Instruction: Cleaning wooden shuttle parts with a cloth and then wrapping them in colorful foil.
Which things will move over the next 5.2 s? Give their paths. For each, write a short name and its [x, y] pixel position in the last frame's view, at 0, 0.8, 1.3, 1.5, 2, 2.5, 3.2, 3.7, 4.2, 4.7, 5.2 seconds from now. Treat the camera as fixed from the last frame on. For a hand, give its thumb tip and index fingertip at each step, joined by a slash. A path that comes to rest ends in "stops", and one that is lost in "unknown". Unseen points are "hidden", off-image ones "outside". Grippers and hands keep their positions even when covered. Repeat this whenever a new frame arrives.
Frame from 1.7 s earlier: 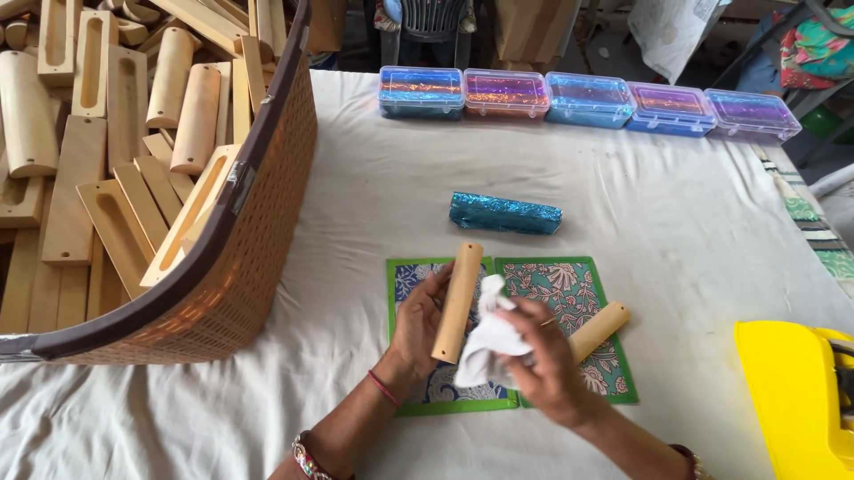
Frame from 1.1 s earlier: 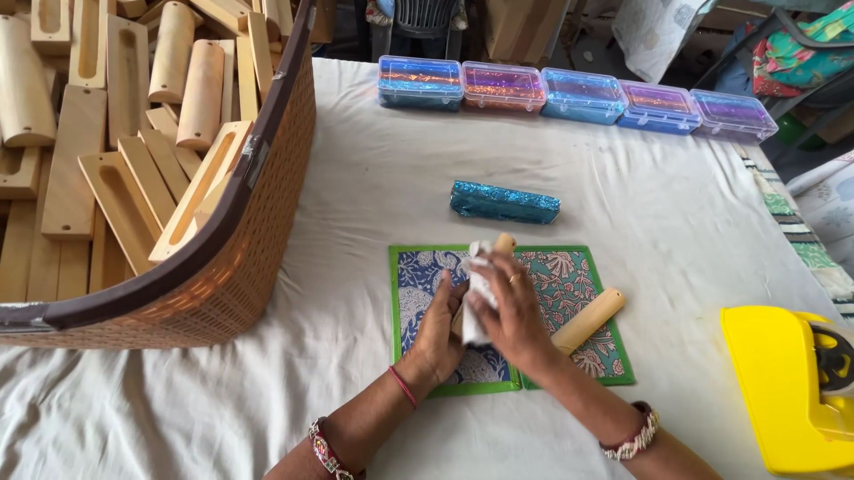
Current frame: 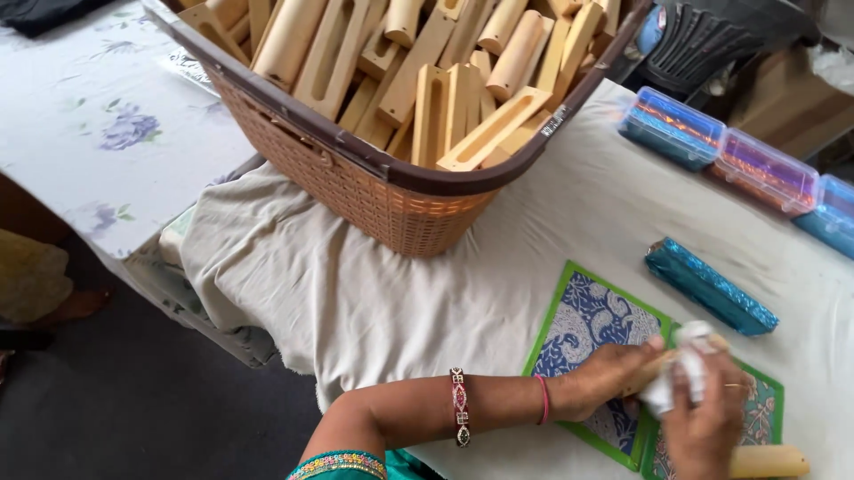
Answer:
grooved wooden shuttle part: [671, 363] [692, 371] [660, 399] [646, 361] [634, 355] [627, 354] [635, 373] [626, 355] [634, 354] [623, 351] [630, 366]
white cleaning cloth: [681, 368] [679, 376] [703, 392] [676, 396] [643, 405] [595, 429] [680, 386] [604, 399] [612, 402] [617, 395] [628, 388]
left hand: [656, 337]/[663, 369] [663, 355]/[660, 375] [658, 387]/[666, 394] [646, 351]/[655, 346] [643, 353]/[648, 335] [636, 347]/[640, 347] [656, 359]/[658, 343] [626, 321]/[637, 334] [641, 342]/[646, 325] [636, 341]/[637, 326] [637, 343]/[643, 346]
right hand: [670, 369]/[688, 349] [672, 382]/[695, 358] [699, 378]/[725, 371] [677, 379]/[686, 366] [650, 391]/[670, 369] [603, 426]/[609, 402] [660, 397]/[669, 372] [605, 416]/[613, 384] [602, 414]/[625, 382] [609, 408]/[629, 378] [621, 402]/[638, 377]

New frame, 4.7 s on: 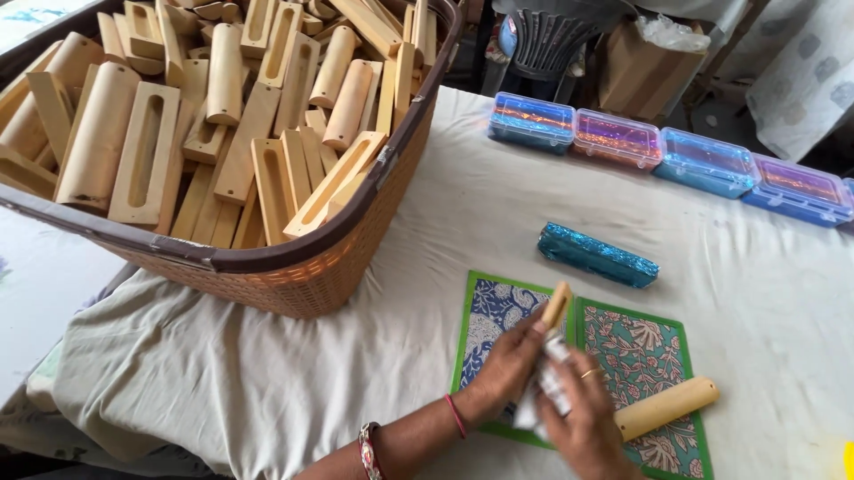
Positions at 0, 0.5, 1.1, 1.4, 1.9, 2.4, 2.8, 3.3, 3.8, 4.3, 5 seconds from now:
grooved wooden shuttle part: [539, 336] [546, 348] [538, 339] [548, 350] [555, 369] [600, 368] [554, 327] [565, 335] [571, 347] [534, 323] [535, 352]
white cleaning cloth: [544, 379] [549, 370] [526, 409] [558, 371] [570, 371] [630, 360] [536, 373] [550, 365] [599, 361] [568, 388] [591, 390]
left hand: [543, 324]/[546, 309] [542, 326]/[555, 325] [540, 325]/[544, 310] [552, 330]/[558, 315] [558, 344]/[574, 357] [580, 371]/[583, 399] [521, 312]/[556, 331] [532, 322]/[563, 351] [558, 341]/[569, 369] [524, 315]/[535, 333] [538, 326]/[549, 336]
right hand: [542, 393]/[549, 360] [547, 385]/[553, 357] [529, 412]/[529, 389] [554, 389]/[556, 363] [556, 373]/[565, 338] [628, 334]/[632, 320] [523, 398]/[521, 355] [543, 389]/[541, 354] [577, 374]/[600, 330] [539, 389]/[549, 352] [608, 368]/[612, 341]

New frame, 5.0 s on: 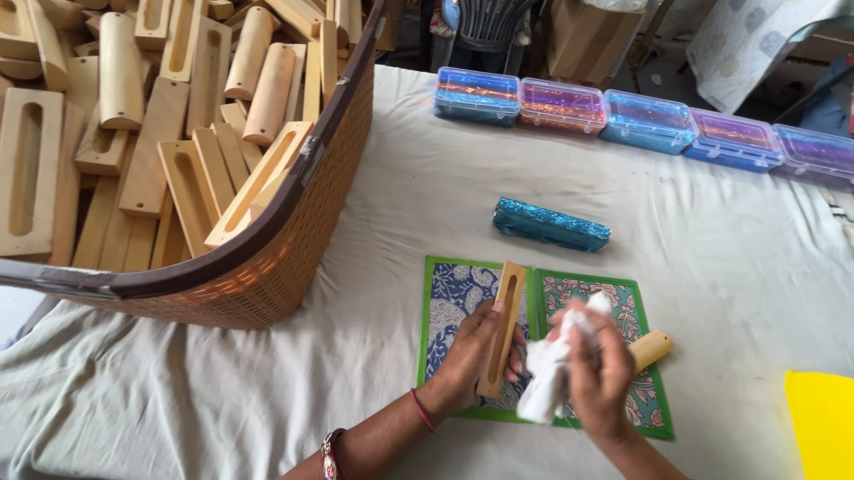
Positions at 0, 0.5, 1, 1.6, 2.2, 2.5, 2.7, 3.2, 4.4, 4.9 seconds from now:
grooved wooden shuttle part: [500, 329] [509, 343] [515, 329] [524, 340] [533, 342] [514, 331] [508, 335] [509, 342] [504, 335] [506, 330]
white cleaning cloth: [556, 360] [546, 326] [573, 324] [570, 340] [577, 339] [526, 384] [550, 357] [550, 332] [514, 393] [514, 408]
left hand: [500, 304]/[513, 311] [514, 317]/[515, 310] [529, 322]/[529, 308] [530, 333]/[529, 313] [539, 336]/[543, 315] [522, 319]/[525, 303] [505, 307]/[516, 301] [510, 313]/[522, 298] [514, 315]/[519, 295] [509, 310]/[510, 290]
right hand: [571, 337]/[573, 309] [522, 341]/[542, 288] [572, 315]/[604, 283] [556, 326]/[564, 312] [566, 322]/[580, 313] [506, 375]/[518, 358] [549, 344]/[560, 328] [527, 362]/[527, 338] [515, 421]/[507, 408] [511, 439]/[506, 427]

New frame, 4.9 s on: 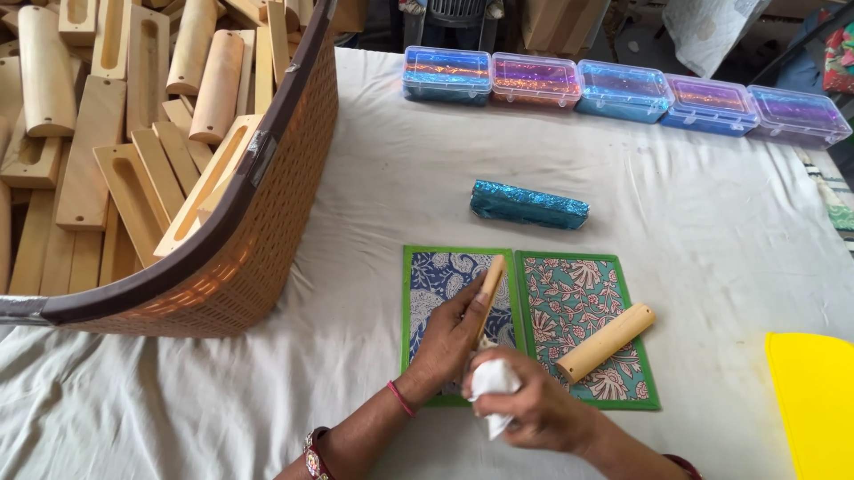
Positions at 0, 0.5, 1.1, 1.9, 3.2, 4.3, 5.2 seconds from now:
grooved wooden shuttle part: [482, 313] [494, 335] [485, 336] [481, 319] [492, 298] [424, 273] [424, 273]
grooved wooden shuttle part: [604, 344] [604, 344] [604, 344] [604, 344] [604, 344] [583, 304] [524, 292]
white cleaning cloth: [494, 391] [527, 317] [564, 276] [569, 280] [515, 335] [674, 245] [529, 297]
left hand: [483, 294]/[484, 273] [479, 301]/[502, 301] [481, 293]/[505, 334] [480, 311]/[488, 282] [488, 300]/[493, 282] [533, 330]/[519, 312] [491, 337]/[479, 278]
right hand: [493, 422]/[486, 411] [504, 342]/[497, 308] [538, 287]/[555, 261] [550, 296]/[559, 268] [506, 354]/[494, 331] [651, 249]/[664, 227] [521, 326]/[508, 291]

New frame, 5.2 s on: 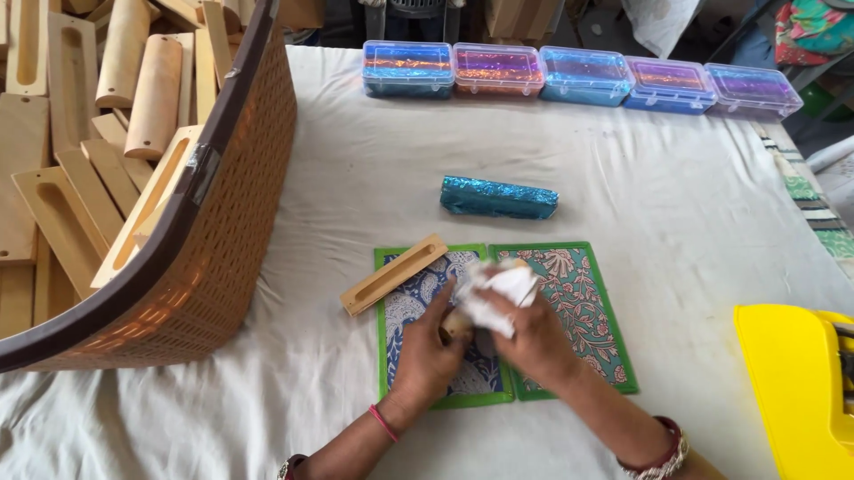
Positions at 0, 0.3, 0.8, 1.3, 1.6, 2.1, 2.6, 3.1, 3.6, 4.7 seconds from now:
grooved wooden shuttle part: [480, 296] [470, 301] [489, 272] [481, 289] [480, 293] [490, 304] [487, 301] [475, 306] stops
white cleaning cloth: [496, 293] [517, 275] [494, 304] [491, 321] [538, 263] [501, 311] [539, 268] [517, 291] [516, 284] [497, 300]
left hand: [462, 337]/[446, 277] [429, 301]/[453, 296] [447, 305]/[459, 299] [445, 306]/[466, 308] [450, 310]/[459, 303] [455, 342]/[437, 275] [460, 330]/[454, 294] [461, 338]/[448, 273] [455, 348]/[469, 290] [462, 351]/[441, 281]
right hand: [491, 322]/[476, 289] [504, 308]/[490, 271] [490, 339]/[472, 322] [504, 348]/[480, 346] [529, 286]/[514, 273] [495, 333]/[479, 317] [526, 293]/[519, 270] [509, 317]/[500, 295] [504, 314]/[503, 291] [490, 329]/[474, 305]

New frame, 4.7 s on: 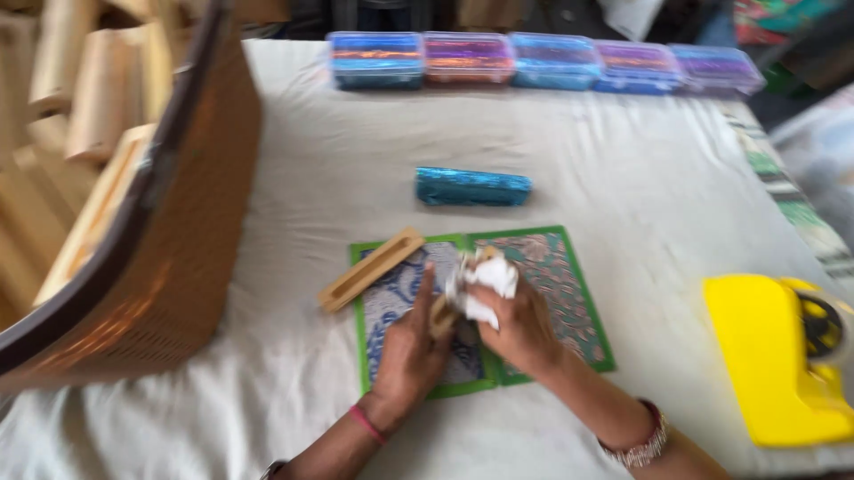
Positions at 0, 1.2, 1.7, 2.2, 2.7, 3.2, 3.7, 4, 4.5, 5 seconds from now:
grooved wooden shuttle part: [463, 289] [446, 297] [445, 334] [428, 297] [435, 311] [436, 316] [432, 310] [430, 313] [451, 282] [436, 264]
white cleaning cloth: [484, 283] [496, 248] [487, 266] [444, 365] [474, 316] [474, 318] [466, 328] [482, 295] [467, 319] [457, 336]
left hand: [450, 335]/[428, 266] [419, 301]/[434, 316] [447, 314]/[442, 288] [412, 278]/[436, 303] [434, 291]/[449, 297] [438, 297]/[449, 311] [424, 287]/[448, 297] [436, 292]/[455, 306] [430, 278]/[454, 309] [415, 253]/[439, 266]
right hand: [478, 312]/[462, 289] [478, 282]/[471, 261] [477, 295]/[467, 265] [442, 387]/[420, 363] [460, 339]/[449, 318] [459, 343]/[449, 323] [453, 346]/[438, 323] [463, 327]/[450, 296] [457, 335]/[443, 317] [458, 348]/[437, 327]

